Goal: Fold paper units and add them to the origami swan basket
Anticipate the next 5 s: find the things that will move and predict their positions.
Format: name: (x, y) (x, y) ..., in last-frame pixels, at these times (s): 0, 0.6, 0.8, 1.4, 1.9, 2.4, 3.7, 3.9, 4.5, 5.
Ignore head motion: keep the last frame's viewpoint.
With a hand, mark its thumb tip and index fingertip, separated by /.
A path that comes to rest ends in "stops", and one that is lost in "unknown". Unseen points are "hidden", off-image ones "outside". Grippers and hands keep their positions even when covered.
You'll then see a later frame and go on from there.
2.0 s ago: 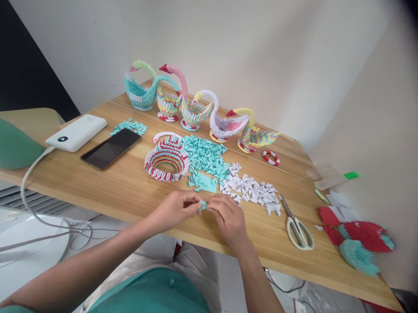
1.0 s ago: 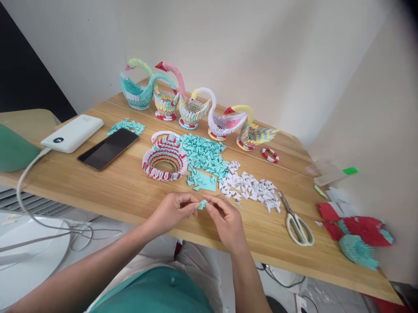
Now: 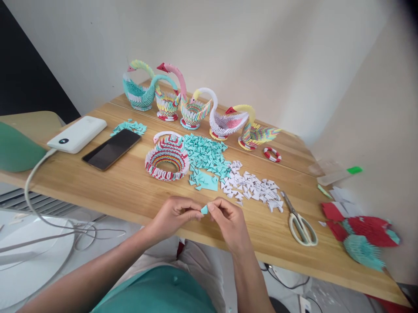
left hand: (205, 212)/(201, 219) (202, 213)/(200, 215) (198, 213)/(204, 219) (201, 213)/(199, 215) (202, 210)/(199, 219) (202, 208)/(199, 214) (197, 201)/(195, 209) (197, 204)/(198, 207) (205, 204)/(205, 202) (201, 204)/(207, 202)
right hand: (209, 203)/(209, 215) (213, 202)/(213, 216) (211, 203)/(213, 219) (206, 208)/(206, 220) (206, 209)/(206, 217) (210, 204)/(209, 212) (211, 203)/(205, 201) (205, 204)/(203, 202) (209, 203)/(205, 200) (209, 202)/(205, 198)

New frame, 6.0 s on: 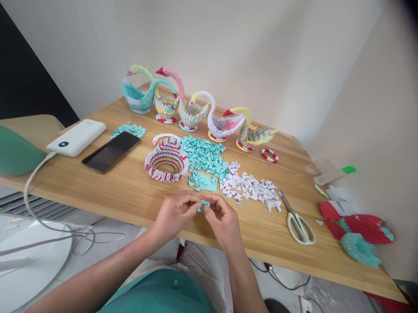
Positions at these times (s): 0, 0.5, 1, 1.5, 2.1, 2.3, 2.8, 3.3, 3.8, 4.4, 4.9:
left hand: (199, 204)/(203, 208) (199, 206)/(210, 200) (202, 204)/(208, 199) (202, 206)/(209, 200) (201, 203)/(205, 190) (203, 208)/(209, 199) (203, 203)/(206, 209) (201, 201)/(200, 206) (201, 202)/(201, 210) (203, 206)/(201, 211) (202, 206)/(204, 207)
right hand: (204, 205)/(202, 199) (209, 203)/(207, 197) (210, 204)/(205, 198) (211, 204)/(207, 200) (214, 202)/(212, 201) (212, 202)/(211, 202) (206, 207)/(204, 196) (203, 210)/(203, 199) (206, 206)/(204, 207) (208, 208)/(206, 209) (208, 206)/(205, 204)

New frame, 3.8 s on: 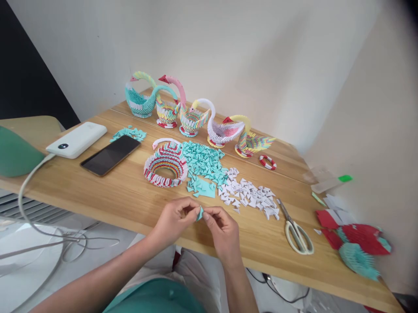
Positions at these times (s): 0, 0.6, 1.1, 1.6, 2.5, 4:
teal paper unit: (201, 213) (202, 213) (202, 212) (203, 212) (202, 214) (209, 216)
left hand: (200, 209)/(199, 217) (201, 212)/(199, 217) (200, 212)/(203, 213) (200, 215)/(199, 219) (204, 217)/(203, 216) (199, 213)/(200, 218)

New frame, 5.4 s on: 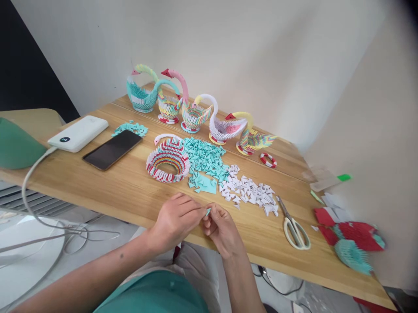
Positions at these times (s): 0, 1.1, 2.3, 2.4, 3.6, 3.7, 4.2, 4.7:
teal paper unit: (208, 211) (206, 207) (193, 209) (199, 195) (203, 171) stops
red, white and teal origami basket: (168, 161) (168, 161) (168, 161) (168, 161) (181, 169) stops
left hand: (203, 215)/(205, 218) (200, 208)/(203, 209) (187, 210)/(187, 211) (172, 199)/(170, 191) (187, 182)/(173, 150) (187, 182)/(173, 150) stops
right hand: (212, 206)/(205, 211) (210, 203)/(209, 212) (199, 203)/(198, 212) (202, 194)/(200, 199) (209, 166)/(204, 168) (207, 168)/(203, 169) (204, 170)/(202, 175) (205, 170)/(203, 174)

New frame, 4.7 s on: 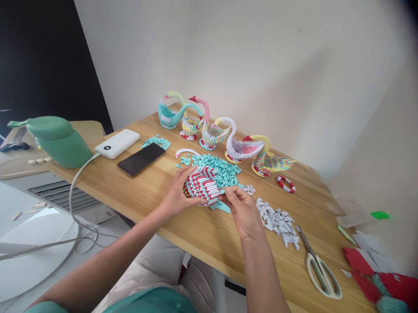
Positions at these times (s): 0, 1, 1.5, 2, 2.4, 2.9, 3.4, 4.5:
red, white and teal origami basket: (202, 186) (201, 185) (201, 185) (201, 186) (200, 186) (201, 186) (200, 184) (189, 186)
right hand: (226, 189)/(222, 192) (224, 188)/(222, 192) (224, 188)/(222, 191) (222, 189)/(221, 191) (221, 189)/(220, 192) (220, 191)/(219, 192) (215, 191)/(215, 191) (185, 207)/(184, 203)

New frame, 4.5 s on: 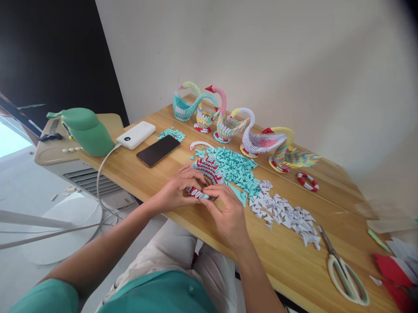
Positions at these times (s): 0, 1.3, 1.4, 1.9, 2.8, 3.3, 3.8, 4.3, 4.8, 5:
red, white and teal origami basket: (206, 178) (203, 167) stops
teal paper unit: hidden hidden hidden hidden (257, 192) (246, 207) (244, 213) (244, 214) (227, 213) (220, 211)
left hand: (206, 201)/(201, 196) (207, 183)/(205, 182) (206, 181)/(205, 178) (238, 242)/(237, 243) (257, 222)/(254, 225) (243, 208)/(243, 208) (239, 212)/(245, 215) (236, 211)/(241, 217) (219, 211)/(222, 217) (212, 213)/(217, 216)
right hand: (203, 198)/(202, 194) (232, 266)/(224, 256) (238, 262)/(231, 252) (249, 200)/(243, 193) (258, 191)/(254, 184) (249, 207)/(247, 204) (248, 215)/(246, 212) (248, 214)/(244, 213) (229, 211)/(228, 214) (219, 210)/(219, 212)

